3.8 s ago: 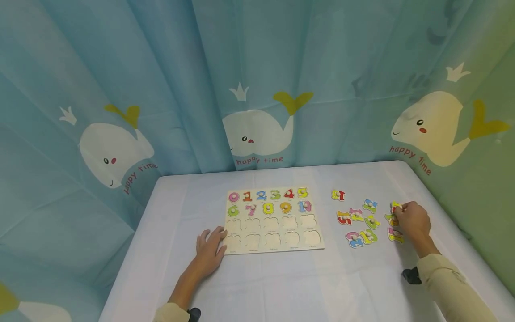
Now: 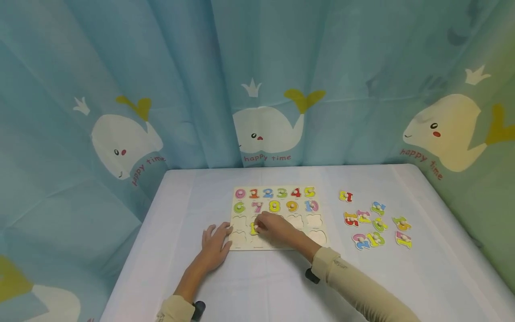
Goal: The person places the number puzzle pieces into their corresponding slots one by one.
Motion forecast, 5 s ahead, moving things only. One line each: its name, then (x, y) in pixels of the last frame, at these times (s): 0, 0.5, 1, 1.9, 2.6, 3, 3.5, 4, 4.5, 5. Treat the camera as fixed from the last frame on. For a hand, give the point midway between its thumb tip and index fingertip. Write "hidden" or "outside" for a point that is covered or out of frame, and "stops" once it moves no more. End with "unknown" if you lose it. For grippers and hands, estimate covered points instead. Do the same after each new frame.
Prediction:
yellow and red number 11 puzzle piece: (257, 228) (246, 225) (240, 223) stops
right hand: (255, 230) (246, 227) (240, 222) (238, 222) (265, 216) (292, 215) (321, 217) (345, 218) (373, 207) (379, 208)

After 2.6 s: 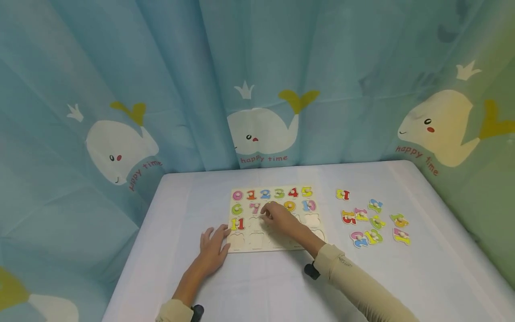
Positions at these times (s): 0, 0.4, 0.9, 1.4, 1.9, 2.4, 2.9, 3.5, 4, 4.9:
green and blue number 12 puzzle piece: (375, 205) (375, 205) (375, 205) (375, 205) (375, 205) (375, 205) (361, 206) (330, 212) (306, 218) (275, 223)
right hand: (262, 217) (289, 215) (318, 217) (342, 216) (370, 205) (376, 206) (365, 204) (332, 213) (308, 220) (275, 225)

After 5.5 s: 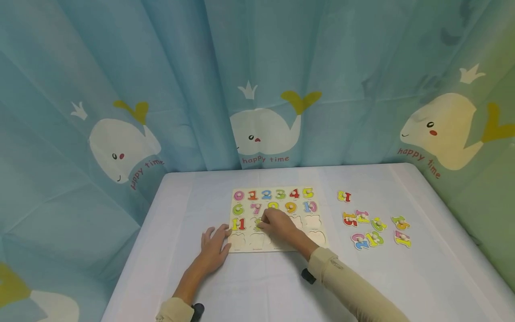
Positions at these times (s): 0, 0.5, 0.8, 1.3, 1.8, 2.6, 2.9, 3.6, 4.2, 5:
yellow and green number 13 puzzle piece: (374, 239) (374, 239) (374, 239) (374, 239) (374, 239) (374, 239) (374, 239) (374, 236) (344, 230) (299, 227)
right hand: (260, 226) (255, 225) (255, 226) (267, 225) (292, 217) (357, 214) (371, 220) (373, 238) (343, 230) (298, 227)

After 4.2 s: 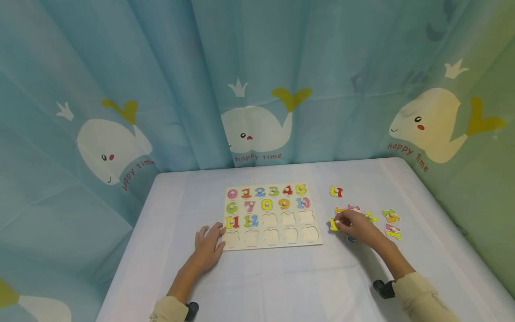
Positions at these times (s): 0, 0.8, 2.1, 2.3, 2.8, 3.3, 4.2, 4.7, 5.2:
yellow and green number 13 puzzle piece: (336, 224) (292, 223) (270, 219) stops
right hand: (336, 225) (292, 224) (269, 220) (268, 220) (273, 217) (301, 211) (346, 212) (361, 214) (366, 217)

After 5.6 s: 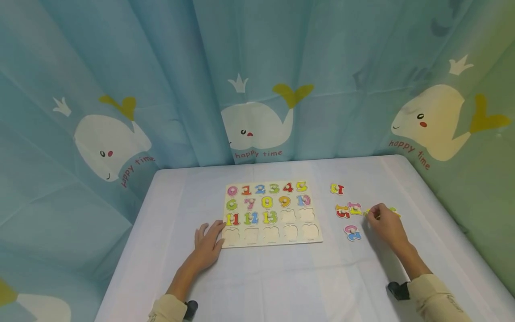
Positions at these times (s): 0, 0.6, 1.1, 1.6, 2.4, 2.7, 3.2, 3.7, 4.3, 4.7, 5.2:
pink and yellow number 14 puzzle piece: (355, 209) (355, 209) (342, 204) (309, 222) (290, 216) stops
right hand: (372, 216) (356, 209) (345, 204) (309, 223) (290, 217) (287, 217) (287, 218) (291, 217) (326, 210) (363, 209) (375, 213)

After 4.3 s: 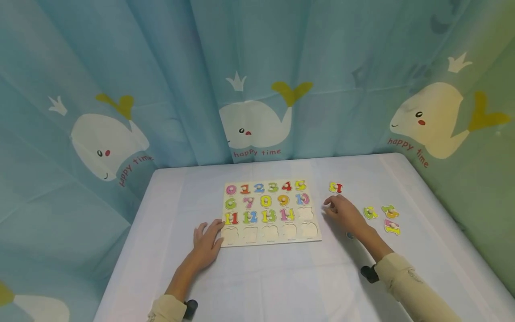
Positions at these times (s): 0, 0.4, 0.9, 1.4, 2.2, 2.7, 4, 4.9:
orange and red number 15 puzzle piece: (341, 210) (341, 210) (341, 210) (341, 210) (341, 210) (321, 213) (305, 214) (306, 213)
right hand: (325, 209) (362, 208) (374, 212) (370, 213) (342, 212) (322, 215) (306, 215) (349, 208)

